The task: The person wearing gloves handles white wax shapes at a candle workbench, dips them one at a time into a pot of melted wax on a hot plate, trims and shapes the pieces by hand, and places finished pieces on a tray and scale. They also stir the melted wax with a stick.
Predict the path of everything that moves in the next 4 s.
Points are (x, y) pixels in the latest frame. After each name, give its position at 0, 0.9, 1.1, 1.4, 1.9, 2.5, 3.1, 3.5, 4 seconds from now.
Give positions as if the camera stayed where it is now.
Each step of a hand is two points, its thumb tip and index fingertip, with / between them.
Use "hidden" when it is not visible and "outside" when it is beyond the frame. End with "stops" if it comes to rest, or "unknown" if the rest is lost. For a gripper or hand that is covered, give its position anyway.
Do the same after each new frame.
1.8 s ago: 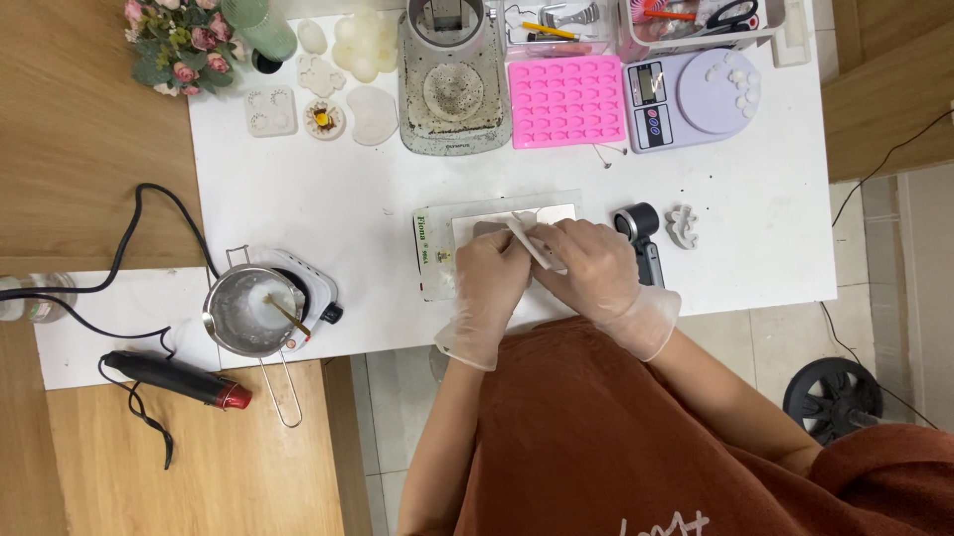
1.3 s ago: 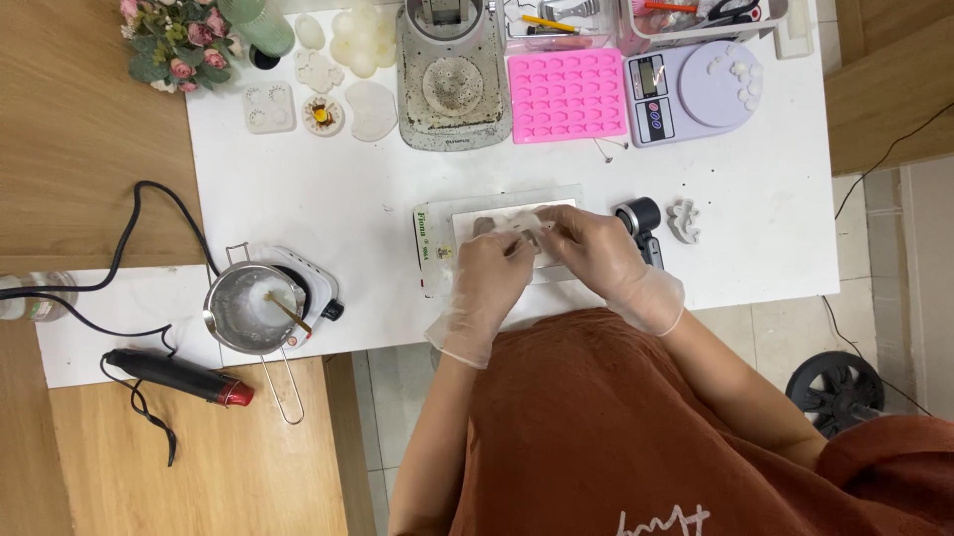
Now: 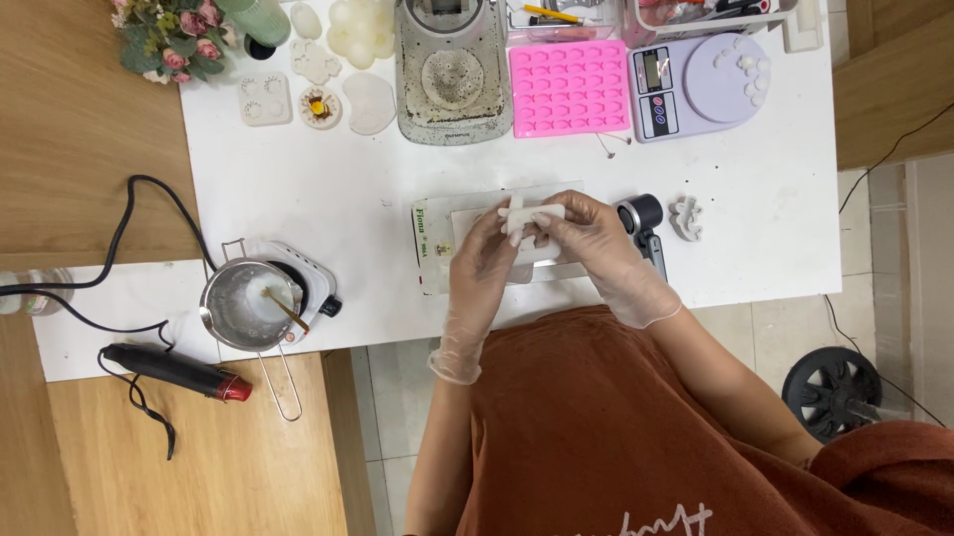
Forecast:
white square wax frame with attached ornament: (526, 223) (539, 210) (540, 211) (541, 212) (542, 215) (534, 208) (529, 202) (529, 205) (527, 220)
left hand: (518, 237)/(507, 201) (538, 238)/(519, 187) (540, 238)/(520, 193) (537, 242)/(520, 196) (541, 239)/(521, 187) (541, 243)/(511, 190) (537, 240)/(500, 184) (531, 236)/(502, 187) (498, 223)/(479, 176)
right hand: (540, 219)/(531, 215) (548, 229)/(560, 216) (549, 227)/(560, 216) (556, 231)/(560, 223) (552, 238)/(558, 230) (552, 218)/(551, 218) (554, 202)/(550, 203) (536, 212)/(548, 219) (603, 182)/(608, 178)

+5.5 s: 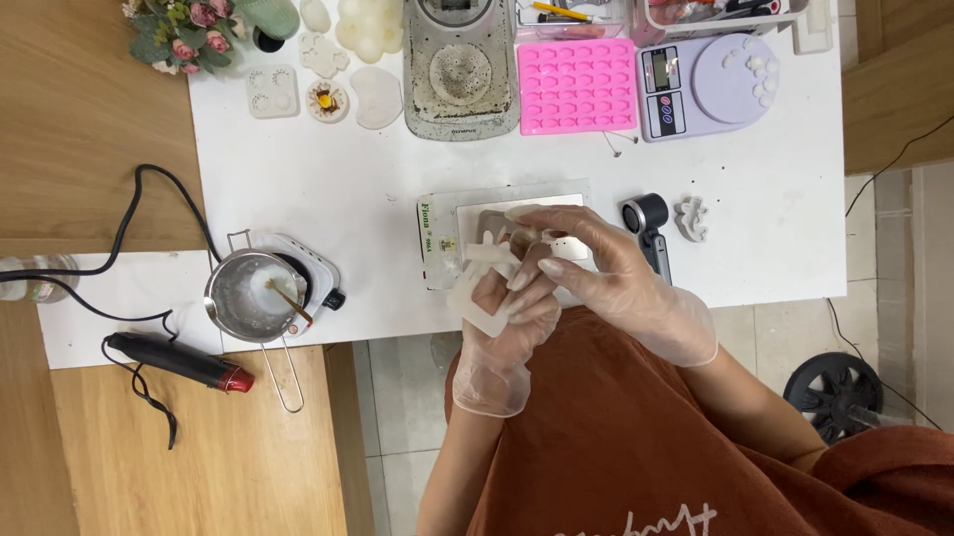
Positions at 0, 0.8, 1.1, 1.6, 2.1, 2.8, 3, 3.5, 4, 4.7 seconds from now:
white square wax frame with attached ornament: (489, 289) (510, 280) (523, 264) (514, 251) (514, 245) (512, 258) (511, 267) (511, 268) (520, 259) (508, 247)
left hand: (489, 261)/(520, 239) (525, 253)/(542, 241) (528, 252)/(538, 235) (515, 250)/(520, 231) (517, 249)/(522, 234) (463, 272)/(496, 244) (491, 268)/(501, 249) (495, 274)/(494, 251) (504, 269)/(497, 254) (528, 255)/(509, 228)
right hand: (549, 266)/(529, 219) (524, 263)/(515, 229) (531, 233)/(519, 224) (528, 226)/(516, 215) (531, 224)/(520, 209) (515, 224)/(507, 225) (512, 230)/(500, 231) (508, 230)/(501, 229) (507, 225)/(493, 221) (516, 223)/(508, 219)

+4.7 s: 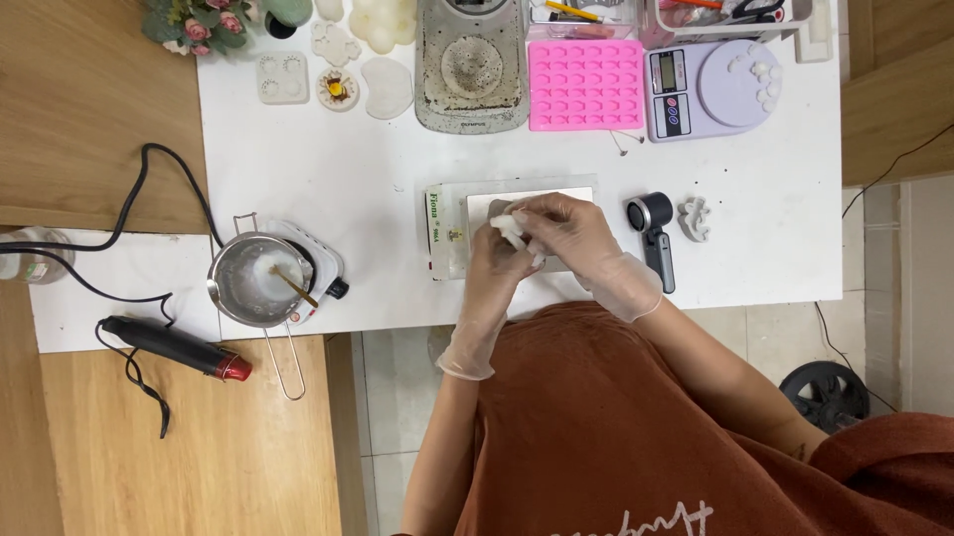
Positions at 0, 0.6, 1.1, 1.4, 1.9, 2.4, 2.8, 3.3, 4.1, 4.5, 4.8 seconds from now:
white square wax frame with attached ornament: (516, 237) (517, 230) (513, 234) (514, 223) (512, 213) stops
left hand: (537, 244)/(516, 219) (516, 244)/(516, 207) (526, 276)/(467, 219) (533, 256)/(480, 210) (529, 245)/(473, 204) (525, 245)/(476, 207) (529, 244)/(481, 201) (528, 243)/(488, 199) (529, 245)/(486, 202) stops
right hand: (524, 213)/(516, 210) (525, 224)/(519, 198) (523, 221)/(525, 201) (520, 211)/(520, 190) (529, 207)/(524, 175) (533, 201)/(526, 179) (535, 210)/(517, 176) (528, 193)/(506, 162) (530, 185)/(492, 183) (525, 200)/(520, 175) (530, 194)/(530, 170)

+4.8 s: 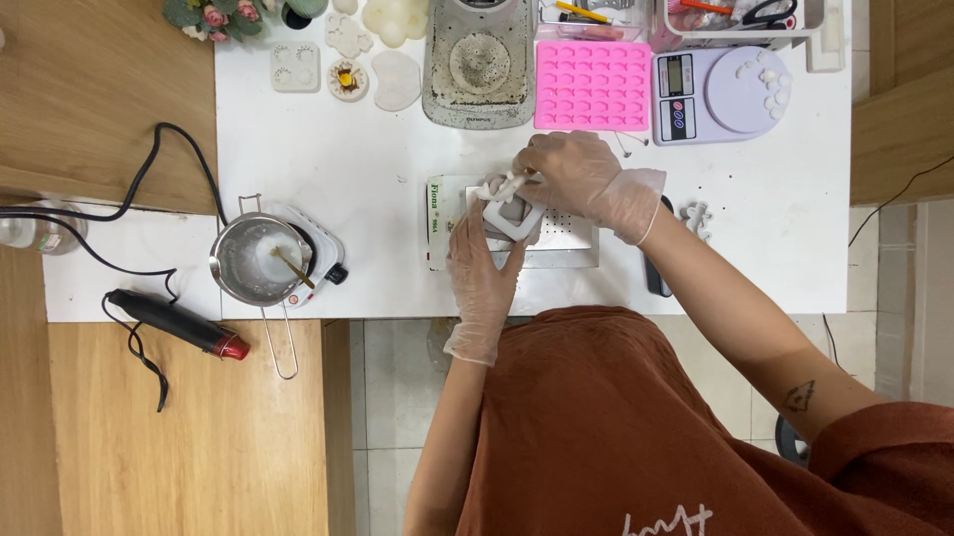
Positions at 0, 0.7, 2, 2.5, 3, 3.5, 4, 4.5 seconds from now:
white square wax frame with attached ornament: (511, 210) (513, 211) (514, 209) (515, 211) (516, 197) (529, 178) (528, 179) (511, 207)
left hand: (520, 241)/(475, 198) (521, 242)/(475, 197) (520, 244)/(480, 199) (524, 248)/(481, 197) (540, 227)/(484, 175) (566, 203)/(500, 145) (559, 206)/(495, 154) (507, 227)/(475, 179)
right hand: (525, 193)/(526, 170) (532, 208)/(540, 185) (525, 182)/(524, 169) (517, 190)/(530, 181) (518, 183)/(511, 173) (524, 160)/(530, 176) (530, 150)/(535, 175) (522, 185)/(540, 178)

